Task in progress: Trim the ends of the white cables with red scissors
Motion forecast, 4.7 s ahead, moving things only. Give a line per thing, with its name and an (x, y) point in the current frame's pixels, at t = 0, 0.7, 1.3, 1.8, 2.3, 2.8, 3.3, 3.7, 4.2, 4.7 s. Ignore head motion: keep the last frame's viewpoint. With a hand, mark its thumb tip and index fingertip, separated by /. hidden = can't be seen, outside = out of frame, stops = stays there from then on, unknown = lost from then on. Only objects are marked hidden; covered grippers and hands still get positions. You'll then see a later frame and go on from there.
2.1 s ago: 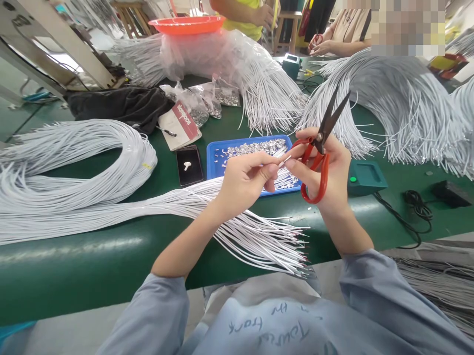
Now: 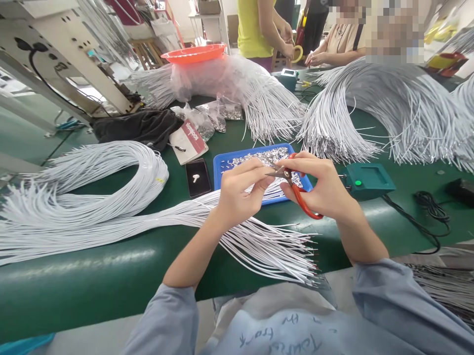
red-handled scissors: (293, 180) (319, 179) (308, 181) (308, 182) (313, 168) (315, 172) (319, 176) (321, 174) (318, 178) (312, 176)
white cable: (270, 174) (284, 180) (283, 179) (282, 175) (283, 176) (284, 180) stops
left hand: (273, 174)/(279, 181) (286, 183)/(282, 190) (284, 178)/(278, 186) (281, 174)/(275, 182) (284, 178)/(280, 191) (286, 180)/(284, 197) (288, 186)/(286, 194) (288, 184)/(286, 198) (281, 185)/(283, 196) (286, 183)/(286, 196)
right hand: (282, 185)/(270, 171) (287, 179)/(293, 161) (286, 181)/(293, 166) (286, 179)/(292, 163) (282, 178)/(289, 157) (281, 185)/(291, 158) (284, 186)/(297, 164) (284, 186)/(296, 165) (284, 191)/(295, 167) (283, 186)/(291, 163)

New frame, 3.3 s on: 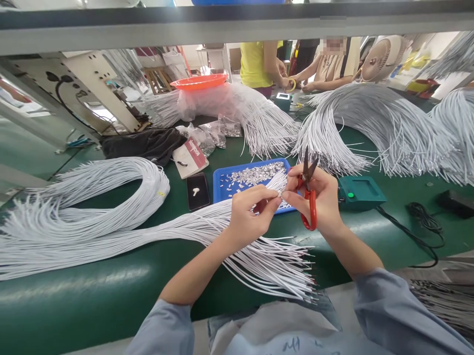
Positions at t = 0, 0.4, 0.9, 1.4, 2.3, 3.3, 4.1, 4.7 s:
red-handled scissors: (308, 189) (309, 188) (307, 192) (303, 190) (283, 202) (283, 203) (285, 203) (327, 175)
white cable: (281, 195) (281, 196) (280, 198) (279, 195) (252, 183) (254, 183) (257, 184) (268, 190)
left hand: (282, 199)/(281, 206) (282, 197)/(281, 210) (276, 198)/(278, 208) (280, 197)/(281, 208) (258, 184)/(261, 189) (258, 184)/(260, 191) (261, 187)/(263, 193) (272, 194)/(270, 200)
right hand: (278, 199)/(288, 180) (278, 199)/(288, 180) (279, 203)/(287, 182) (278, 199)/(283, 178) (274, 200)/(274, 194) (280, 201)/(277, 196) (282, 201)/(280, 201) (295, 184)/(302, 169)

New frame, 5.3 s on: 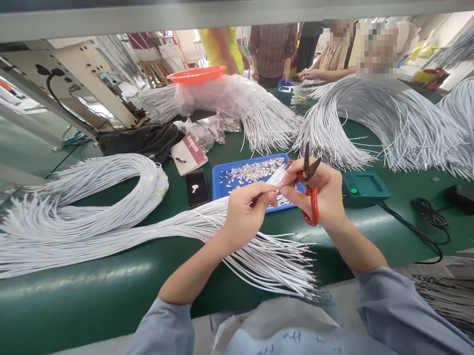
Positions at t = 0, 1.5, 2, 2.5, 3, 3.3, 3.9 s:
red-handled scissors: (308, 183) (306, 188) (305, 184) (282, 170) (297, 161) (301, 157) (292, 165)
white earbud: (195, 188) (195, 188) (195, 188) (195, 188) (195, 188) (193, 188) (205, 166)
white cable: (278, 191) (277, 194) (275, 190) (298, 232) hidden hidden hidden
left hand: (277, 191)/(279, 205) (283, 194)/(273, 212) (279, 188)/(275, 203) (299, 233)/(296, 240) (276, 200)/(277, 205) (205, 185)/(199, 183) (212, 169)/(210, 168)
right hand: (275, 195)/(286, 176) (277, 197)/(284, 180) (275, 192)/(286, 170) (274, 167)/(274, 162) (281, 156)/(286, 150) (285, 156)/(291, 147) (276, 157)/(281, 149)

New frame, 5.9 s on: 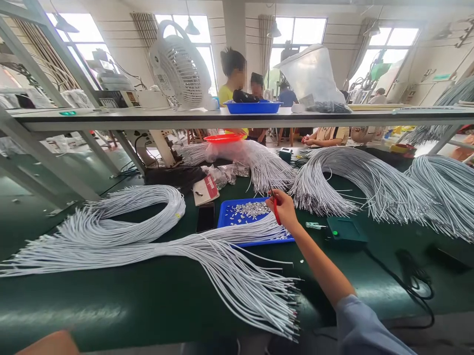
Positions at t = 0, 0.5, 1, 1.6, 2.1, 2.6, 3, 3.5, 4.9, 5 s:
red-handled scissors: (275, 207) (282, 206) (298, 197) (301, 198) (298, 198) (295, 201) (297, 200) (299, 201) (280, 200) (278, 200)
white cable: hidden hidden hidden hidden hidden hidden hidden (241, 224) (263, 208) (263, 205)
right hand: (265, 202)/(267, 196) (271, 200)/(273, 194) (283, 195)/(288, 191) (283, 194)/(288, 190) (283, 196)/(287, 192) (280, 197)/(285, 193) (283, 197)/(288, 193) (283, 198)/(288, 193) (268, 201)/(272, 195) (265, 202)/(270, 196)

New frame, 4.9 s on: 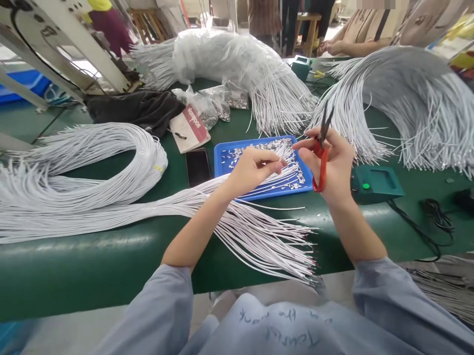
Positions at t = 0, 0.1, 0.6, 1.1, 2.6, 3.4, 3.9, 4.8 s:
red-handled scissors: (321, 150) (316, 150) (314, 156) (314, 155) (294, 163) (318, 152) (309, 162) (317, 148)
white cable: (283, 162) (283, 157) (287, 159) (286, 157) (272, 151) (274, 148) (288, 158) (288, 159)
left hand: (289, 164)/(281, 175) (287, 161)/(282, 169) (292, 164)/(284, 169) (290, 165)/(286, 170) (280, 155)/(283, 160) (280, 149)/(280, 154) (292, 163)/(289, 167) (284, 162)/(287, 170)
right hand: (297, 151)/(304, 139) (291, 153)/(299, 141) (285, 159)/(296, 146) (287, 159)/(295, 144) (284, 169)/(275, 155) (297, 152)/(299, 143) (285, 158)/(294, 148) (294, 153)/(301, 142)

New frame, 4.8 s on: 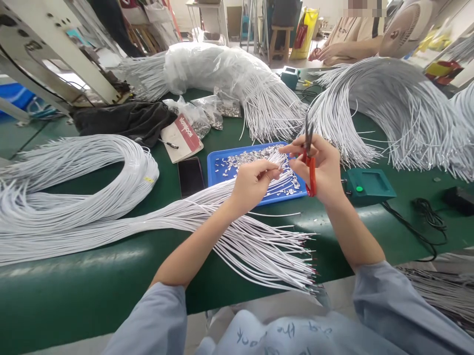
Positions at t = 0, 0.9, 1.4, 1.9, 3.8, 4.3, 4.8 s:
red-handled scissors: (309, 156) (301, 167) (292, 160) (299, 154) hidden hidden (313, 182)
white cable: (281, 167) (273, 164) (282, 181) (296, 227) hidden hidden hidden
left hand: (277, 170)/(281, 177) (274, 164)/(270, 172) (283, 182)/(278, 187) (296, 234)/(295, 238) unknown
right hand: (286, 161)/(293, 150) (283, 170)/(284, 157) (284, 160)/(282, 152) (293, 152)/(292, 145) unknown

